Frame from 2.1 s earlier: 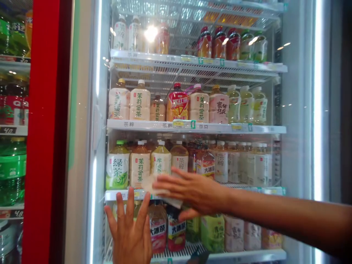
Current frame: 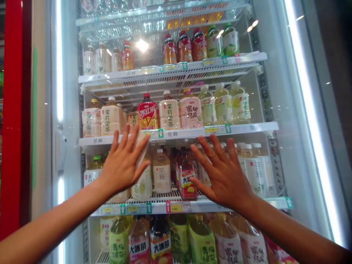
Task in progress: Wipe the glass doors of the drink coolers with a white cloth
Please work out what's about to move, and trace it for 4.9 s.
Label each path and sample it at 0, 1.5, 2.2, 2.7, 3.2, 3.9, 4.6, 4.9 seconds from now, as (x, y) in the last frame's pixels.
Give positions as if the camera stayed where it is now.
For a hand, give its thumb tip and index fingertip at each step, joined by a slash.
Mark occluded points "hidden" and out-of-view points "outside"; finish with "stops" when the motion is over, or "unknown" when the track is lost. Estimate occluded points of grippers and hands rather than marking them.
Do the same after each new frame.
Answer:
left hand: (152, 159)/(153, 133) outside/(184, 259) outside/(182, 259) outside outside/(157, 249) outside (166, 245)/(180, 226) (164, 240)/(180, 222)
right hand: (189, 177)/(193, 147) outside/(204, 249) outside/(204, 246) outside/(204, 250) outside/(204, 250) outside/(205, 251) outside/(205, 251) outside/(205, 252)

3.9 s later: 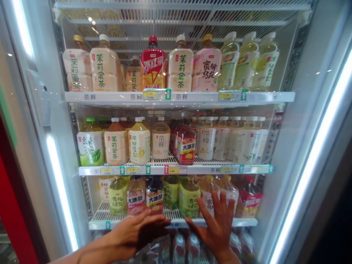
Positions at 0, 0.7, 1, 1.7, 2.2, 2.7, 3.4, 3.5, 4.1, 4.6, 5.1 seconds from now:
left hand: (152, 225)/(171, 218) (164, 197)/(181, 183) (164, 194)/(182, 179) (154, 214)/(173, 199) (142, 223)/(157, 206) (158, 211)/(175, 194) (164, 224)/(182, 212) (165, 213)/(184, 198) (157, 201)/(174, 183) (146, 219)/(162, 202) (136, 213)/(150, 197)

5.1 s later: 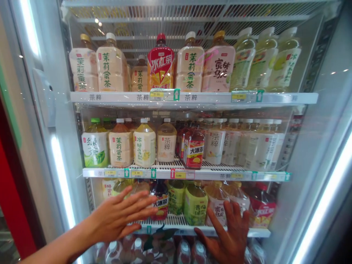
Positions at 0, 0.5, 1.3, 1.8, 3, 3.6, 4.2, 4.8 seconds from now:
white cloth: (157, 184) (155, 183) (174, 199) (201, 203) (187, 214) (170, 180) (222, 143) (174, 202)
left hand: (141, 219)/(157, 204) (159, 207)/(172, 190) (167, 207)/(178, 199) (154, 215)/(163, 201) (157, 222)/(166, 208) (156, 180)/(159, 162) (157, 180)/(159, 164) unknown
right hand: (198, 223)/(212, 212) (197, 223)/(211, 211) (190, 241)/(205, 225) (190, 214)/(198, 206) (182, 222)/(185, 205) (175, 188)/(181, 167) (187, 176)/(206, 147) (170, 216)/(169, 174)

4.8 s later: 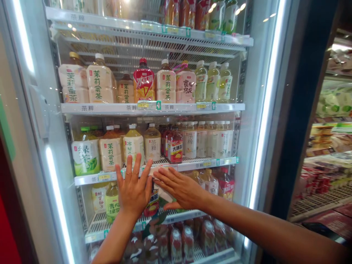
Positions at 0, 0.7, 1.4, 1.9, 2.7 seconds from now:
white cloth: (164, 188) (182, 169) (194, 149) (166, 185) (158, 162)
right hand: (162, 201)/(159, 167) (179, 180)/(189, 153) (179, 169)/(194, 147) (171, 192)/(165, 171) (163, 178)/(155, 149)

